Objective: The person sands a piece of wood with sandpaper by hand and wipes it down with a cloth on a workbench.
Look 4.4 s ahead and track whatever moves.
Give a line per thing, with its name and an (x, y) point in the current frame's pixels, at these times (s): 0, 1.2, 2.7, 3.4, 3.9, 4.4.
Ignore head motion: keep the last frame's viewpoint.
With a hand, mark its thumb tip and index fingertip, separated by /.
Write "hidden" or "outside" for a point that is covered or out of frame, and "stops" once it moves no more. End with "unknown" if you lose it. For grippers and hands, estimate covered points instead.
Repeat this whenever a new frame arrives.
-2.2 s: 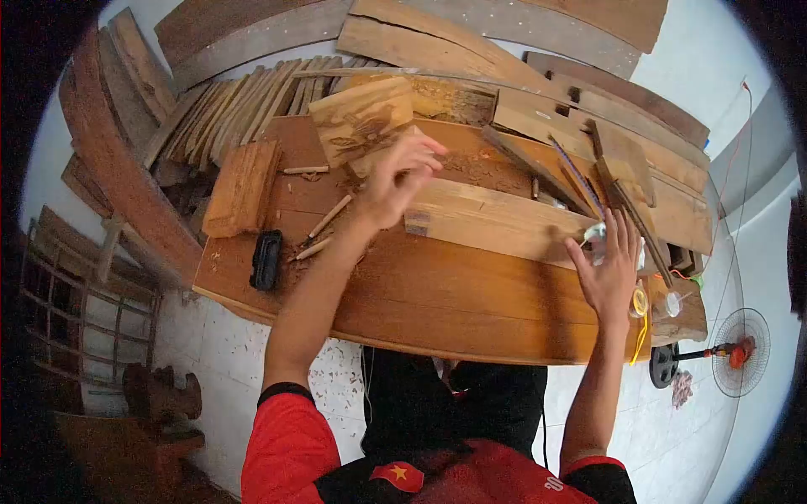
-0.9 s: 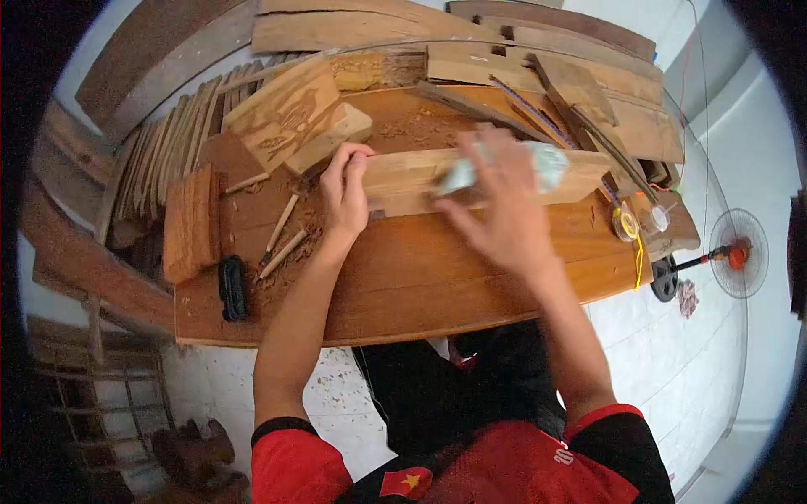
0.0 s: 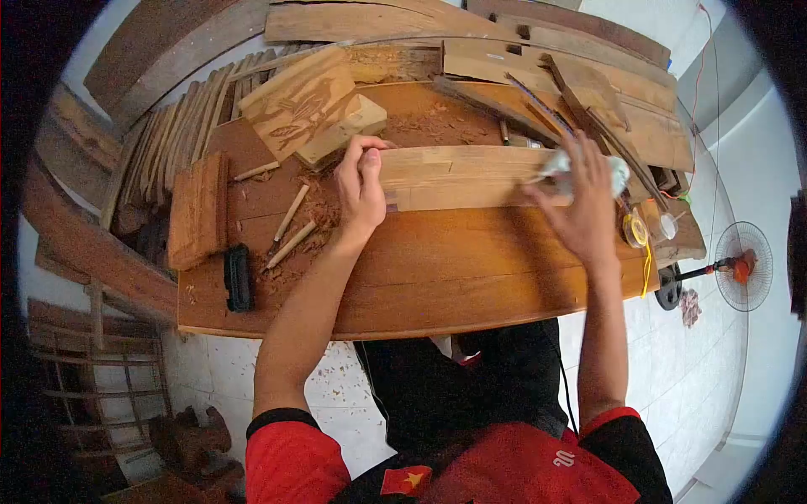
long light wooden plank: (473, 178) (463, 176) (457, 178) (465, 177) (491, 174) (491, 172)
pale green cloth: (584, 174) (589, 176) (584, 168) (592, 172) (543, 163) (536, 145)
left hand: (372, 149)/(382, 145) (319, 133)/(379, 135) (360, 156)/(378, 151) (360, 155)/(374, 152) (409, 184)/(384, 143) (409, 179)/(388, 135)
right hand: (530, 189)/(569, 136) (538, 191)/(581, 137) (515, 176)/(566, 128) (537, 182)/(579, 134) (472, 195)/(492, 132) (506, 171)/(496, 126)

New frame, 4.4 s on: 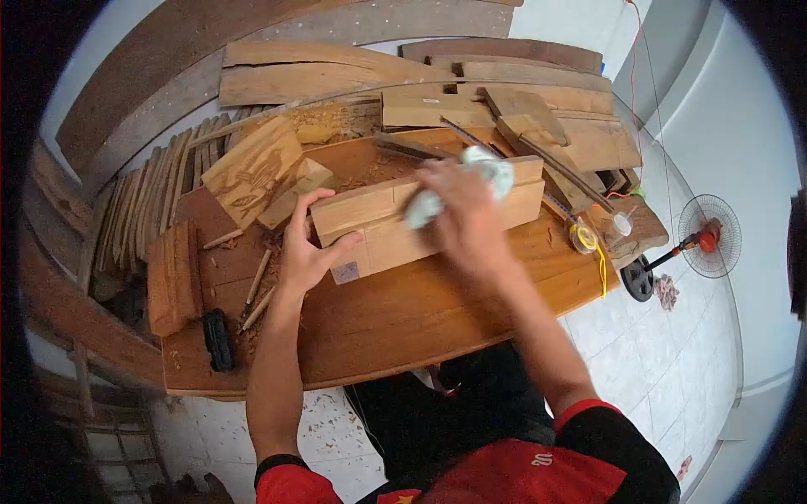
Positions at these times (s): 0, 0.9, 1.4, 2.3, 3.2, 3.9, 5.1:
long light wooden plank: (426, 217) (436, 213) (425, 223) (420, 227) (418, 230) (471, 250) (465, 289)
pale green cloth: (464, 184) (372, 220) (470, 188) (370, 242) (451, 180) (527, 224) (481, 261)
left hand: (356, 235)/(334, 197) (312, 226)/(325, 210) (316, 218)/(329, 206) (328, 230)/(333, 213) (340, 242)/(338, 218) (382, 306)/(362, 281) (401, 370)/(364, 326)
right hand: (442, 212)/(426, 174) (332, 293)/(330, 230) (418, 238)/(441, 177) (364, 306)/(350, 243) (447, 192)/(441, 174) (522, 249)/(506, 223) (452, 278)/(460, 227)

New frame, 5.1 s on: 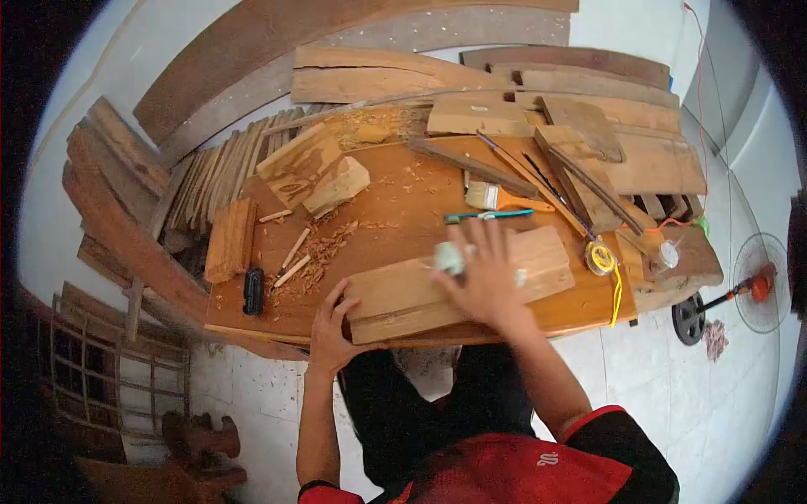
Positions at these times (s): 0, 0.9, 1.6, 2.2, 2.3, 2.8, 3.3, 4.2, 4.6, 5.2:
long light wooden plank: (456, 286) (453, 290) (480, 275) (475, 280) (477, 278) (467, 282) stops
pale green cloth: (469, 262) (448, 280) (434, 282) (421, 276) (431, 279) (477, 276) (529, 252) (470, 274) (477, 283) (416, 301)
left hand: (384, 345)/(357, 298) (387, 341)/(360, 281) (378, 284)/(368, 267) (369, 283)/(367, 270) (369, 282)/(368, 271) (370, 283)/(366, 273) (373, 285)/(367, 273) (374, 285)/(367, 274) (375, 287)/(365, 274) (368, 286)/(366, 273)
right hand: (438, 272)/(454, 228) (423, 293)/(427, 257) (402, 320)/(411, 257) (378, 326)/(396, 254) (393, 329)/(405, 258) (428, 317)/(451, 248) (494, 282)/(523, 227) (425, 320)/(447, 246) (443, 326)/(456, 253) (382, 338)/(384, 280)

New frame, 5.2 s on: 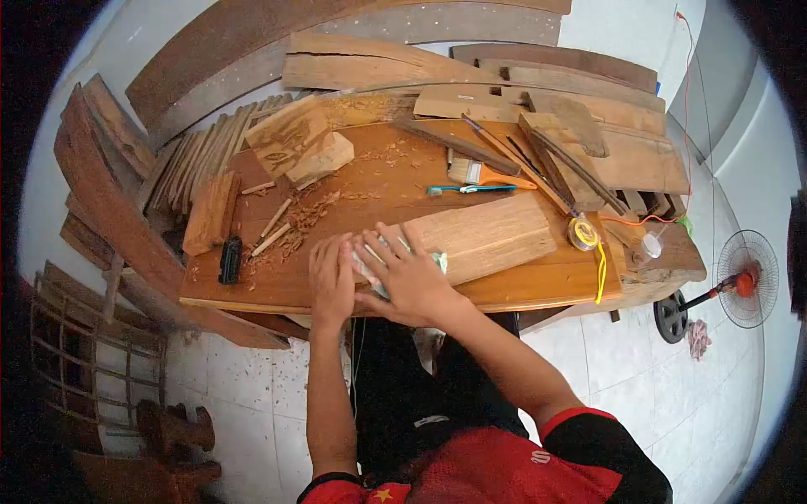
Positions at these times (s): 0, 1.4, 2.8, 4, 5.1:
long light wooden plank: (446, 249) (437, 251) (433, 253) (371, 262) (391, 256)
pale green cloth: (396, 265) (394, 270) (415, 249) (436, 236) (302, 264)
left hand: (347, 247)/(346, 237) (352, 251)/(346, 237) (419, 259)/(402, 227) (443, 241)/(422, 212) (312, 263)/(305, 236)
right hand: (359, 302)/(364, 243) (365, 312)/(361, 250) (476, 204)/(474, 187) (452, 208)/(441, 191) (459, 188)/(452, 191)

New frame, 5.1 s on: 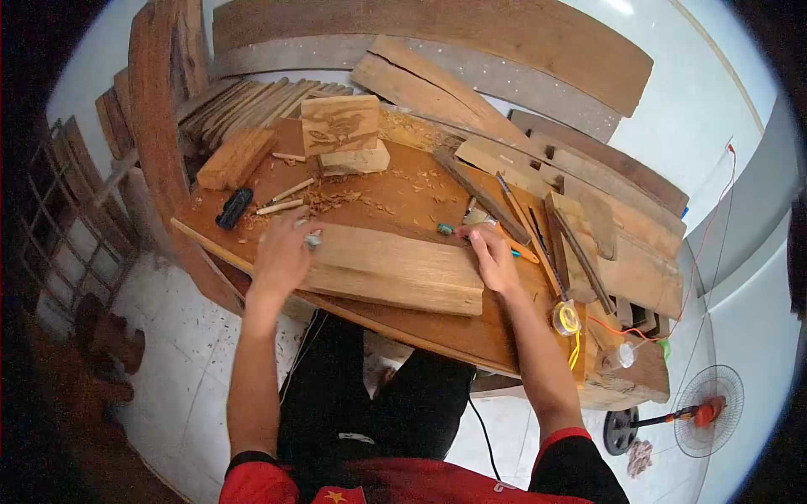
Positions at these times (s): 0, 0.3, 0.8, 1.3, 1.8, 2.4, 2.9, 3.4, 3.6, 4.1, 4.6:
long light wooden plank: (383, 270) (371, 264) (373, 267) (373, 267) (371, 266) (371, 264) (371, 270) (370, 270) (370, 271) (370, 272) (364, 267)
pale green cloth: (300, 239) (428, 255) (311, 248) (331, 251) (418, 266) (434, 276) (273, 244) (334, 259) (277, 232) (341, 257) (397, 264)
left hand: (310, 243)/(314, 216) (476, 280)/(459, 237) (356, 242)/(329, 211) (357, 258)/(333, 224) (445, 278)/(427, 237) (478, 297)/(458, 250) (327, 228)/(294, 205) (366, 269)/(338, 229) (319, 222)/(287, 201) (375, 263)/(349, 222) (447, 290)/(430, 243)
right hand: (471, 233)/(462, 234) (470, 234)/(464, 237) (470, 230)/(465, 239) (462, 237)/(469, 247) (462, 247)/(457, 239) (464, 248)/(459, 245) (460, 251)/(455, 248) stops

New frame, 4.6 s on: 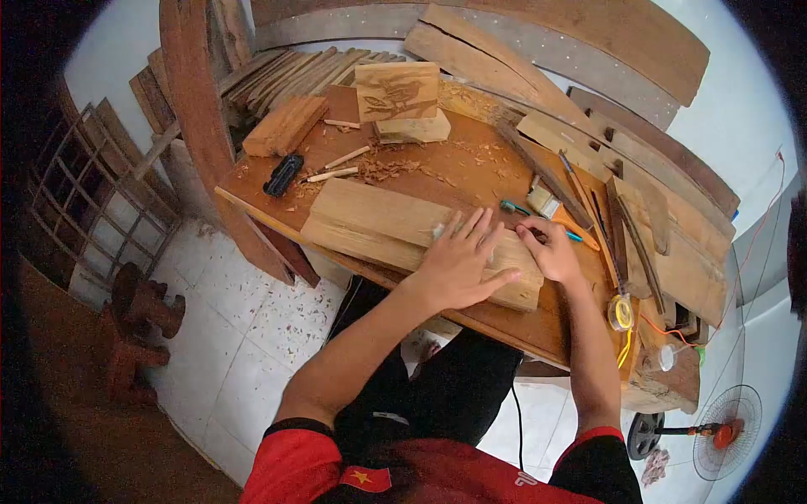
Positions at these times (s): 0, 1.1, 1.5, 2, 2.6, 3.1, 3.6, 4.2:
long light wooden plank: (422, 241) (434, 247) (437, 248) (439, 246) (438, 246) (431, 248) stops
pale green cloth: (459, 241) (340, 199) (423, 245) (395, 209) (343, 207) (390, 230) (464, 234) (358, 205)
left hand: (510, 272)/(495, 221) (391, 201)/(364, 168) (463, 268)/(451, 216) (451, 218)/(421, 182) (393, 200)/(371, 169) (428, 242)/(409, 197) (522, 259)/(495, 208) (407, 207)/(381, 174)

